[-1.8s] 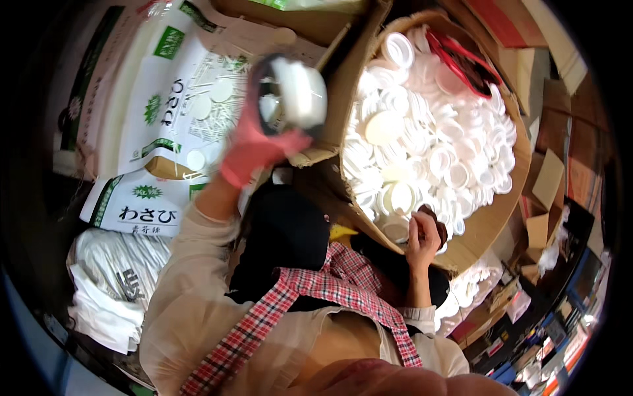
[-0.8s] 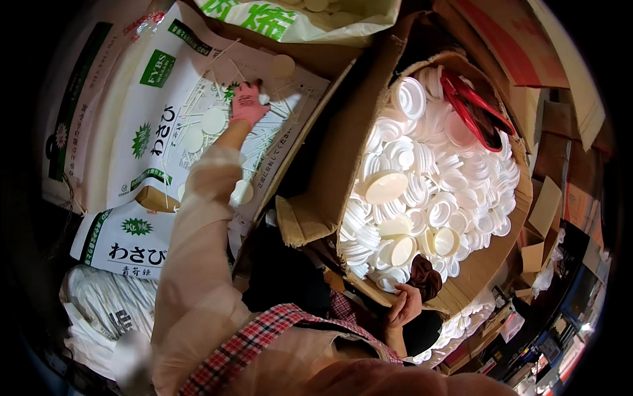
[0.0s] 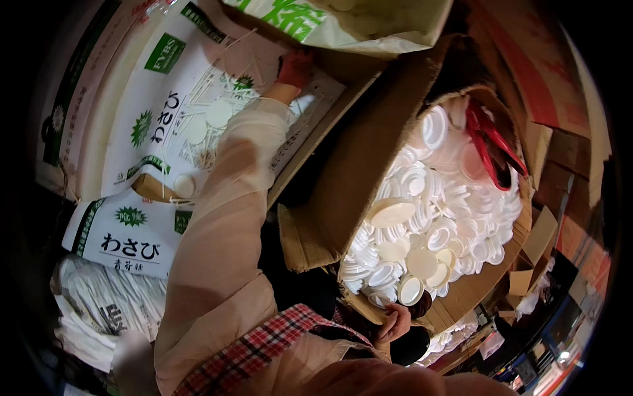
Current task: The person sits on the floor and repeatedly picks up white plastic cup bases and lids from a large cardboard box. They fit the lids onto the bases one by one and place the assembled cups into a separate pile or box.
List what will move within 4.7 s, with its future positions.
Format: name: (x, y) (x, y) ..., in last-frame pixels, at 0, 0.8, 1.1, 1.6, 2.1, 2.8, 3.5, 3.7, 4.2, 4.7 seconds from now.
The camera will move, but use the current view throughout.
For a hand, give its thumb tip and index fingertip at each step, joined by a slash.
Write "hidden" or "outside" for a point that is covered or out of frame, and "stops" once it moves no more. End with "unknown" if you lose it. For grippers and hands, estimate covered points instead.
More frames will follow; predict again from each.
dark brown cloth: (420, 304) (420, 304) (420, 304) (420, 304) (420, 304) (420, 304) (420, 304) (420, 304) (420, 304) (409, 292)
white cup base: (219, 114) (209, 114) (212, 112) (221, 72) (252, 87) (252, 87) (253, 88) (261, 80) hidden hidden
white cup base: (196, 131) (196, 131) (196, 131) (196, 131) (181, 162) hidden hidden hidden hidden hidden
white cup base: hidden hidden hidden (310, 71) (310, 71) (310, 71) (310, 71) (310, 71) (304, 57) (446, 226)
left hand: (311, 75)/(312, 51) (241, 111)/(224, 90) (232, 113)/(213, 95) (237, 112)/(219, 96) (192, 165)/(169, 154) (250, 196)/(240, 170) (262, 100)/(254, 72) (269, 94)/(263, 65) (312, 75)/(296, 45) (436, 231)/(445, 197)
right hand: (395, 311)/(390, 306) (400, 308)/(393, 304) (400, 310)/(394, 304) (400, 313)/(393, 307) (405, 310)/(398, 304) (401, 310)/(394, 303) (396, 309)/(390, 304) (395, 307)/(389, 303) (386, 305)/(387, 302) (403, 296)/(422, 280)

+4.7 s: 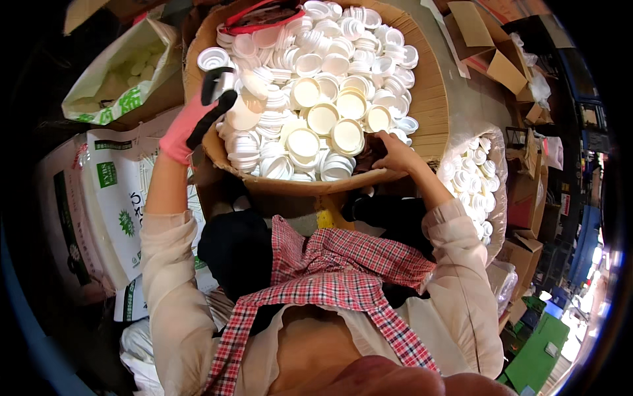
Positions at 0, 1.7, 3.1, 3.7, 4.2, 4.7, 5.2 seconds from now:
dark brown cloth: (371, 151) (366, 117) (361, 114) (352, 138) (372, 133) (349, 133) (376, 132)
white cup base: hidden (301, 98) (338, 103) (260, 81) hidden hidden hidden
white cup base: hidden hidden hidden hidden (288, 139) (327, 117) (285, 87)
left hand: (227, 91)/(227, 75) (312, 107)/(313, 76) (326, 84)/(355, 92) (273, 76)/(263, 70) (291, 140)/(273, 131) (325, 100)/(340, 97) (300, 92)/(283, 80)
right hand: (378, 161)/(377, 134) (361, 126)/(368, 98) (331, 141)/(342, 123) (354, 122)/(358, 111) (370, 123)/(373, 114) (346, 141)/(349, 126) (373, 107)/(378, 104)

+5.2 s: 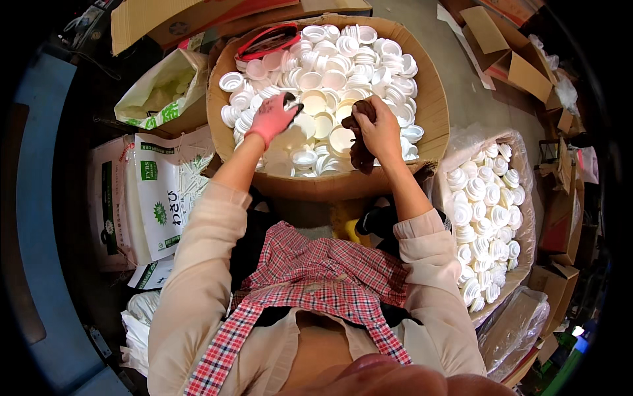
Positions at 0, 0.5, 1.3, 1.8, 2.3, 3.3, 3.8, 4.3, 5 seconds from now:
dark brown cloth: (361, 134) (348, 97) (330, 130) (382, 123) (337, 133) (386, 126) (333, 112) (383, 115) (349, 105)
white cup base: hidden (328, 98) (279, 89) hidden hidden hidden hidden hidden hidden
white cup base: hidden hidden hidden hidden hidden (339, 144) (319, 113) (292, 106) hidden
left hand: (301, 106)/(289, 97) (329, 101)/(334, 94) (304, 86)/(292, 70) (339, 124)/(323, 117) (335, 125)/(337, 109) (339, 160)/(344, 138) (301, 83)/(339, 94) (304, 111)/(301, 96) (333, 112)/(329, 96)
right hand: (355, 111)/(364, 108) (351, 107)/(351, 90) (342, 105)/(344, 99) (384, 105)/(387, 98) (329, 120)/(337, 111) (385, 106)/(393, 104) (323, 134)/(325, 125) (384, 95)/(390, 96) (350, 109)/(354, 100)

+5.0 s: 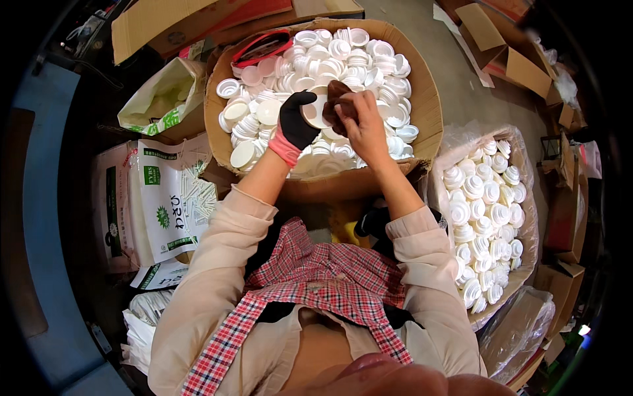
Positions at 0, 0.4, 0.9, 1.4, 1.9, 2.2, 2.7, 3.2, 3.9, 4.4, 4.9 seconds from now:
dark brown cloth: (338, 106) (314, 122) (378, 116) (338, 123) (345, 147) (387, 121) (364, 112) (312, 123) (388, 111) (350, 110) (343, 120)
white cup base: (315, 109) (315, 131) hidden hidden hidden hidden hidden hidden hidden hidden hidden
white cup base: hidden hidden (341, 121) (335, 125) (286, 90) hidden hidden hidden hidden hidden hidden
white cup base: hidden hidden hidden hidden hidden (340, 111) (335, 105) (317, 112) hidden hidden hidden
white cup base: hidden hidden hidden hidden hidden hidden hidden hidden (346, 103) (340, 95) (316, 111)
left hand: (325, 114)/(320, 99) (333, 127)/(327, 112) (345, 134)/(337, 110) (341, 115)/(352, 108) (295, 91)/(292, 76) (341, 118)/(346, 106) (332, 107)/(335, 97) (304, 98)/(328, 103) (344, 118)/(345, 115) (347, 101)/(359, 92) (331, 119)/(330, 99)
right hand: (339, 110)/(343, 101) (313, 112)/(320, 103) (386, 89)/(394, 89) (322, 132)/(322, 120) (349, 115)/(355, 112) (392, 96)/(396, 98) (362, 104)/(366, 96) (297, 129)/(306, 124) (390, 89)/(399, 91) (355, 97)/(355, 91) (341, 131)/(339, 125)

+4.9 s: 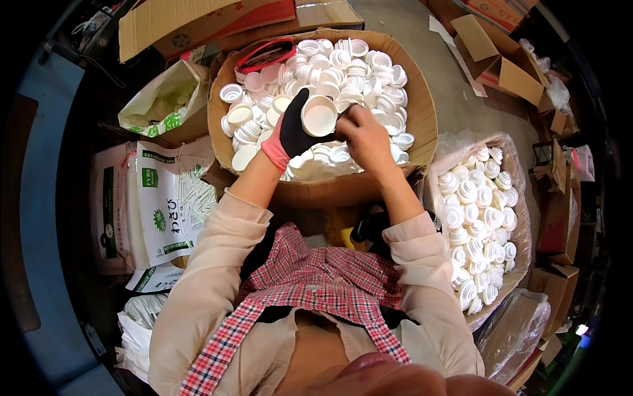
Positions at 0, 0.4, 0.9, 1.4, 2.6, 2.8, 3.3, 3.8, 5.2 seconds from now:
dark brown cloth: (345, 125) (317, 151) (394, 126) (330, 112) (385, 156) stops
white cup base: (318, 116) (304, 97) hidden hidden hidden hidden hidden hidden hidden
white cup base: hidden hidden (358, 132) (317, 106) (281, 104) (278, 105) (276, 122) (283, 119) (282, 122)
white ridged lid: hidden hidden hidden hidden (389, 82) (351, 74) (315, 122) (305, 150) (288, 121)
left hand: (333, 124)/(332, 105) (307, 94)/(304, 83) (354, 137)/(357, 127) (324, 102)/(328, 91) (248, 86)/(294, 79) (247, 87)/(290, 79) (259, 110)/(280, 97) (257, 99)/(292, 92) (273, 116)/(295, 91)
right hand: (342, 136)/(341, 130) (326, 152)/(327, 134) (399, 122)/(401, 110) (329, 139)/(326, 121) (380, 87)/(389, 90) (361, 78)/(365, 80) (323, 139)/(316, 108) (325, 161)/(293, 142) (294, 151)/(293, 108)

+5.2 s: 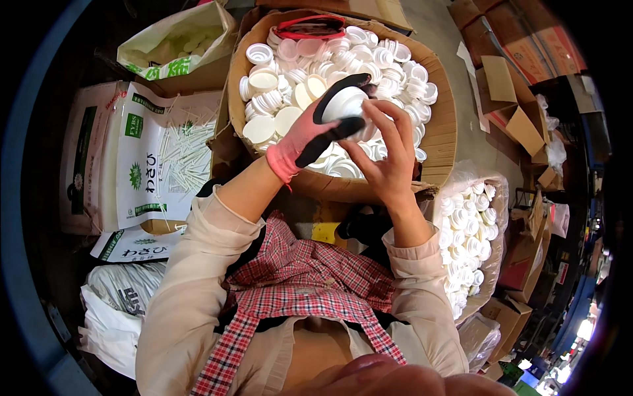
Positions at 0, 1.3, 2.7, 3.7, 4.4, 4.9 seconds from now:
white cup base: (346, 112) (454, 238) (471, 241) hidden hidden hidden
white ridged lid: (354, 114) (456, 235) (472, 239) hidden hidden hidden
white cup base: hidden hidden hidden (303, 93) (297, 95) (318, 94)
white ridged lid: hidden hidden hidden hidden (369, 134) (375, 109)
left hand: (347, 104)/(365, 83) (339, 104)/(346, 101) (314, 97)/(314, 91) (309, 87)/(307, 80) (270, 62)/(320, 73) (304, 68)/(346, 74)
right hand: (346, 146)/(368, 103) (450, 231)/(457, 237) (454, 247)/(469, 242) (406, 141)/(409, 131) (365, 137)/(366, 131) (377, 130)/(374, 123)

